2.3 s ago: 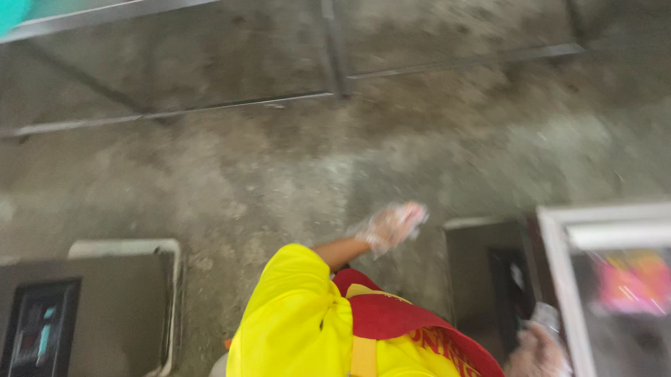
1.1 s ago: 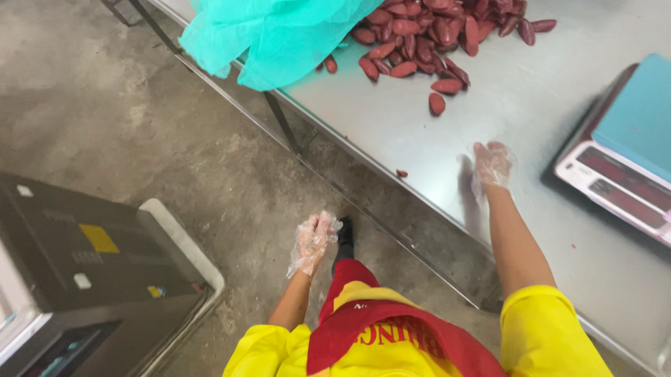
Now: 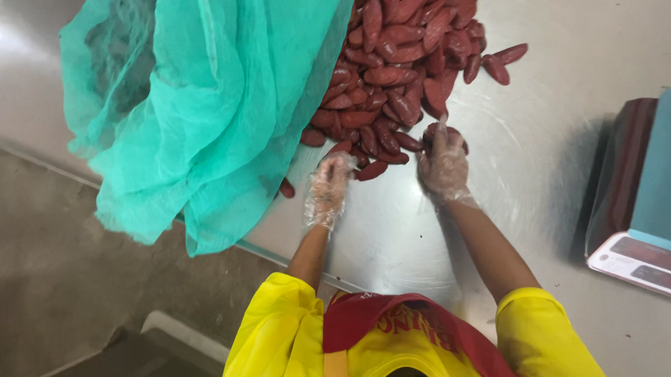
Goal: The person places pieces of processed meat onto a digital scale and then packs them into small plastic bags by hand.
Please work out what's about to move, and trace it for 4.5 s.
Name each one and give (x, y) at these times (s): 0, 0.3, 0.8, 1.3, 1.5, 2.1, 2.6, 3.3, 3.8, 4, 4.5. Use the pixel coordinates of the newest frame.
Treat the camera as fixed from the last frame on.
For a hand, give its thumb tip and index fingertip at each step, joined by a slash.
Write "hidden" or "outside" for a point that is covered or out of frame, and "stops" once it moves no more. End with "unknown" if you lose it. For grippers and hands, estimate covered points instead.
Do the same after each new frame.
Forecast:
handful of red sausage slices: hidden hidden hidden hidden hidden (422, 10) (440, 15) (505, 89) outside outside hidden
handful of red sausage slices: hidden hidden hidden hidden hidden hidden (391, 54) (416, 72) (548, 62) (670, 116) hidden
left hand: (345, 160)/(349, 160) (303, 170)/(305, 171) (307, 155)/(304, 151) (359, 145)/(351, 141) (350, 124)/(345, 127) (376, 35)/(381, 22) (401, 59)/(388, 32) (419, 57)/(430, 60) (556, 75)/(555, 55) (667, 116)/outside (490, 129)/(489, 138)
right hand: (418, 153)/(442, 117) (392, 174)/(401, 168) (585, 150)/(604, 143) (439, 91)/(442, 64) (434, 78)/(431, 70) (411, 112)/(408, 95) (422, 43)/(455, 17) (498, 99)/(493, 95) outside outside outside

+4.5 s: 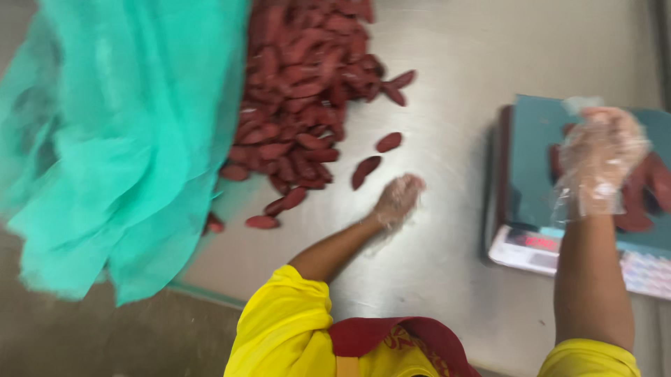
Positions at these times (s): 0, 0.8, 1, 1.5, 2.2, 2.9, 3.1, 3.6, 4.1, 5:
red sausage slice: hidden hidden hidden hidden hidden hidden hidden hidden (337, 183) (459, 122)
left hand: (419, 182)/(422, 190) (321, 213)/(320, 234) (320, 212)/(317, 231) (310, 217)/(310, 235) (350, 226)/(350, 238) (423, 241)/(423, 243) (437, 241)/(437, 236) (357, 181)/(357, 186) (331, 166)/(337, 169) (465, 128)/(453, 131)
right hand: (572, 122)/(572, 126) (364, 108)/(370, 98) (343, 93)/(353, 77) (356, 70)/(365, 37) (585, 112)/(588, 106) outside (606, 170)/(596, 162) (637, 287)/(641, 277) (640, 290)/(662, 289) (582, 146)/(585, 139)

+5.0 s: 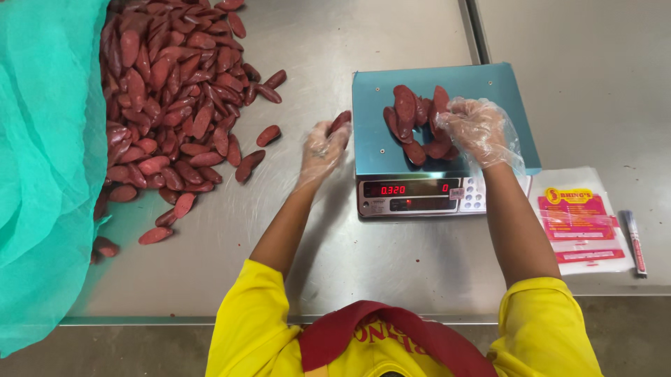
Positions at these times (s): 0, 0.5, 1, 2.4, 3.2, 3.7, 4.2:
small plastic bag with pink and yellow label: (577, 220) (577, 220) (577, 220) (483, 239) (273, 205) (329, 225) (325, 212)
red sausage slice: (339, 124) (375, 130) (381, 130) (381, 130) (412, 118) (390, 173) (363, 218)
left hand: (345, 128)/(340, 132) (388, 138)/(363, 128) (410, 170)/(410, 133) (368, 225)/(372, 218) (283, 228)/(281, 225) (367, 237)/(362, 223) (351, 226)/(350, 209)
right hand: (447, 121)/(450, 115) (461, 119)/(471, 104) (439, 145)/(444, 125) (499, 226)/(493, 215) (418, 134)/(420, 117) (410, 188)/(410, 177) (375, 236)/(376, 228)

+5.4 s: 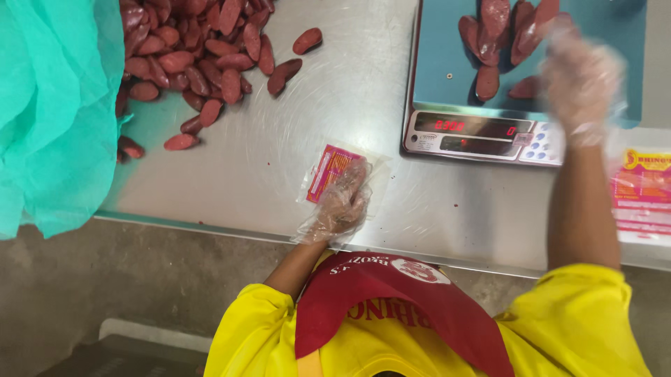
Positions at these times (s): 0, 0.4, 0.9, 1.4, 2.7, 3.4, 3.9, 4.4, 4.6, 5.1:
red sausage slice: (526, 88) (490, 84) hidden hidden hidden hidden hidden hidden hidden hidden
long red sausage slice: (535, 29) (535, 29) (535, 29) (535, 29) (535, 29) (535, 29) (535, 29) (535, 29) (524, 24) (384, 183)
left hand: (360, 194)/(363, 165) (367, 190)/(360, 164) (372, 194)/(373, 166) (369, 192)/(372, 166) (376, 196)/(382, 168) (362, 191)/(362, 166) (380, 186)/(370, 157) (372, 190)/(368, 158) (371, 204)/(353, 165) (371, 190)/(365, 163)
right hand: (531, 80)/(534, 78) (505, 116)/(500, 98) (353, 197)/(351, 188) (456, 120)/(451, 118) (373, 187)/(375, 190) (473, 60)/(474, 53) (394, 198)/(399, 190) (403, 157)/(400, 151) (531, 31)/(536, 20) (444, 182)/(429, 162)

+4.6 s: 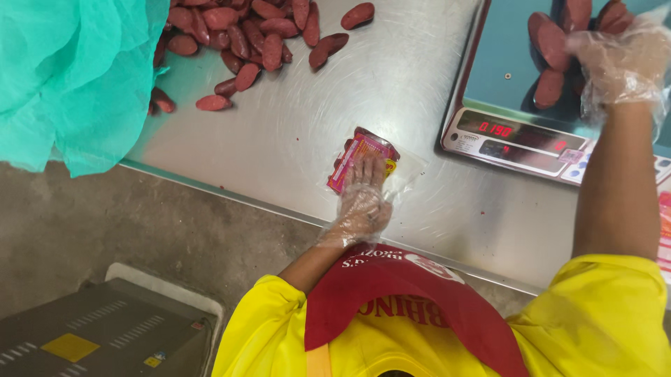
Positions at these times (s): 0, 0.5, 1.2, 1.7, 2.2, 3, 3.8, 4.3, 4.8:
wide red sausage slice: (596, 91) (596, 91) (596, 91) (596, 91) (596, 91) (596, 91) (603, 101) (429, 193) hidden
long red sausage slice: (616, 26) (443, 179) hidden hidden hidden hidden hidden hidden hidden
red sausage slice: (554, 45) (554, 45) (541, 32) (410, 195) hidden hidden hidden hidden hidden
red sausage slice: (577, 15) (577, 15) (577, 15) (577, 15) (577, 15) (415, 200) hidden hidden hidden
left hand: (389, 197)/(376, 155) (392, 183)/(390, 155) (400, 188)/(392, 151) (394, 185)/(391, 154) (395, 187)/(391, 153) (399, 186)/(399, 157) (389, 191)/(366, 152) (396, 191)/(392, 157) (392, 190)/(388, 157)
right hand: (597, 38)/(606, 26) (476, 188)/(462, 164) (533, 53)/(550, 22) (414, 199)/(412, 184) (454, 131)/(449, 126) (420, 215)/(415, 203) (578, 94)/(590, 102) (437, 196)/(439, 179) (473, 120)/(475, 125)

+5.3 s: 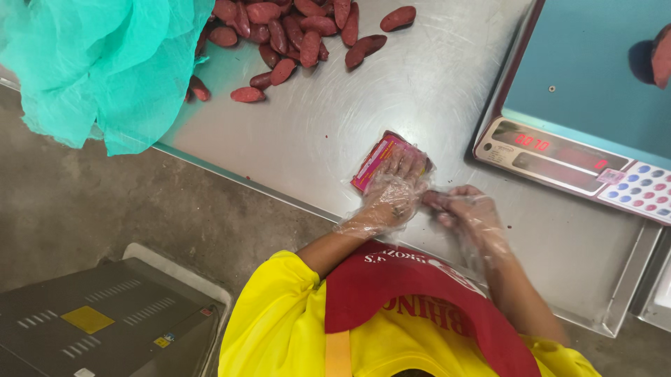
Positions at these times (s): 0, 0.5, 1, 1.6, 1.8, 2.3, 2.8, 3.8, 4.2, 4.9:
small plastic bag with pink and yellow label: (390, 164) (385, 168) (388, 170) (399, 174) (401, 175) (398, 172) (410, 199) (412, 192) (405, 194) (341, 178)
red sausage slice: (662, 55) (662, 55) (620, 127) (455, 201) (448, 194) hidden hidden hidden hidden hidden
left hand: (424, 185)/(420, 152) (416, 193)/(418, 156) (418, 190)/(430, 164) (439, 185)/(437, 159) (442, 191)/(439, 161) (433, 195)/(441, 167) (410, 180)/(406, 172) (410, 202)/(411, 185) (388, 173)/(381, 173) (358, 179)/(335, 186)
right hand: (440, 193)/(445, 194) (468, 174)/(453, 160) (628, 78)/(636, 76) (450, 206)/(457, 191) (439, 202)/(449, 182) (431, 176)/(423, 175) (405, 204)/(409, 200) (433, 198)/(422, 190) (423, 180)/(422, 196) (390, 105)/(394, 100)

